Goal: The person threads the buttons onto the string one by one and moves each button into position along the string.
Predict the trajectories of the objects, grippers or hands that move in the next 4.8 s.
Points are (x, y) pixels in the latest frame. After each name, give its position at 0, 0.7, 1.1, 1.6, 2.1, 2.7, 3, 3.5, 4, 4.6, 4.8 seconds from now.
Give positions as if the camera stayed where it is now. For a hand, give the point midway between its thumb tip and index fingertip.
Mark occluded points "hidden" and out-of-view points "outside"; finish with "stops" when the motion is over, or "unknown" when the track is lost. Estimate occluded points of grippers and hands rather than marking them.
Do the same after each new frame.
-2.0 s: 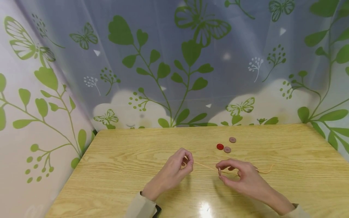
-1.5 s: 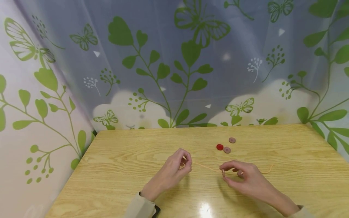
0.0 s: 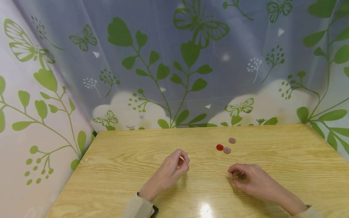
yellow string: (215, 170) (215, 171) (215, 171) (217, 172) (217, 171) (217, 170) (217, 169) (219, 168) (219, 167) (230, 166) (232, 167)
left hand: (186, 160) (186, 160) (186, 160) (190, 162) (193, 163) (196, 163) (195, 163) (196, 164) (197, 162) (201, 158) (202, 156)
right hand: (227, 174) (229, 176) (229, 176) (228, 174) (221, 169) (205, 165) (202, 164) (203, 162) (204, 162) (215, 163) (218, 163)

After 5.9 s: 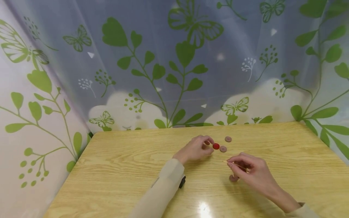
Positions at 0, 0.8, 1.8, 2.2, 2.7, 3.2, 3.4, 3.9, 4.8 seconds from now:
red button: (216, 146) (216, 147) (214, 153) (213, 153) (212, 150) (207, 147) (205, 147) (200, 147) (206, 158)
left hand: (211, 145) (215, 146) (214, 152) (212, 151) (211, 149) (207, 147) (205, 146) (201, 146) (205, 156)
right hand: (226, 162) (230, 162) (233, 162) (233, 162) (233, 162) (233, 161) (233, 160) (230, 159) (221, 159)

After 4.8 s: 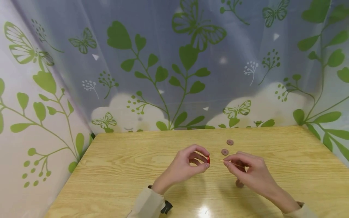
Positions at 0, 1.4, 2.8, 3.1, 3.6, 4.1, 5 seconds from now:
yellow string: (239, 166) (233, 169) (231, 170) stops
red button: (208, 160) (212, 165) stops
right hand: (223, 162) (216, 166) (215, 166) (216, 166) (215, 166) stops

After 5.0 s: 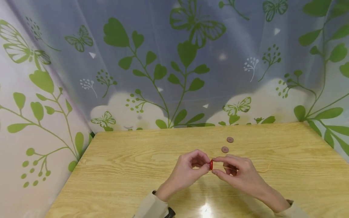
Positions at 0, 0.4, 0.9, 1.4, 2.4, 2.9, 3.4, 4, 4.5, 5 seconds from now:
yellow string: (229, 168) (229, 169) (228, 170) (229, 170) (226, 169) (223, 173) (224, 175) (226, 174) (220, 171) (220, 172)
red button: (211, 165) (212, 166) (213, 168) (213, 168) (214, 168) (214, 169) (216, 173) (221, 176) (224, 178) (226, 180)
left hand: (208, 162) (209, 163) (210, 164) (210, 165) (205, 165) (200, 163) (198, 163) (196, 162) stops
right hand: (212, 165) (212, 165) (213, 167) (212, 167) (212, 166) (212, 166) (214, 170) (218, 174) (222, 176) (224, 179)

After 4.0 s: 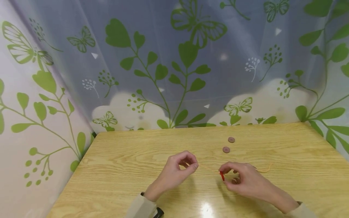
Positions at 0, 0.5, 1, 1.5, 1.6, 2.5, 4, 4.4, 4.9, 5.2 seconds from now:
yellow string: (227, 174) (221, 171) (221, 172) (221, 173) (221, 174) (222, 171) (223, 168) (223, 168) (235, 171) (243, 173)
red button: (222, 176) (225, 178) (227, 180) (229, 181) (229, 181) hidden hidden hidden (235, 186) (235, 186)
left hand: (197, 162) (195, 161) (195, 161) (196, 162) (196, 162) (201, 163) (204, 165) (206, 165) (213, 163) (212, 154)
right hand: (219, 174) (223, 176) (226, 179) (226, 179) (226, 179) (210, 166) (209, 164) (211, 165) (219, 166) (225, 166)

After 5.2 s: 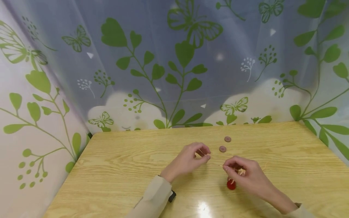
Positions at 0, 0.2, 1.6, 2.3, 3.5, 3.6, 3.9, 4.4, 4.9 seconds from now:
yellow string: (239, 172) (241, 172) (241, 180) (241, 181) (240, 179) (239, 176) (236, 175) stops
pinkish-brown button: (222, 149) (222, 149) (223, 149) (221, 151) (214, 146) (213, 146) (211, 148) (207, 154) (205, 152)
left hand: (209, 154) (210, 150) (221, 148) (217, 148) (212, 145) (211, 146) (209, 148) (207, 153) (206, 148)
right hand: (222, 165) (223, 165) (230, 166) (231, 166) (229, 164) (228, 162) (225, 162) (223, 162) (222, 162)

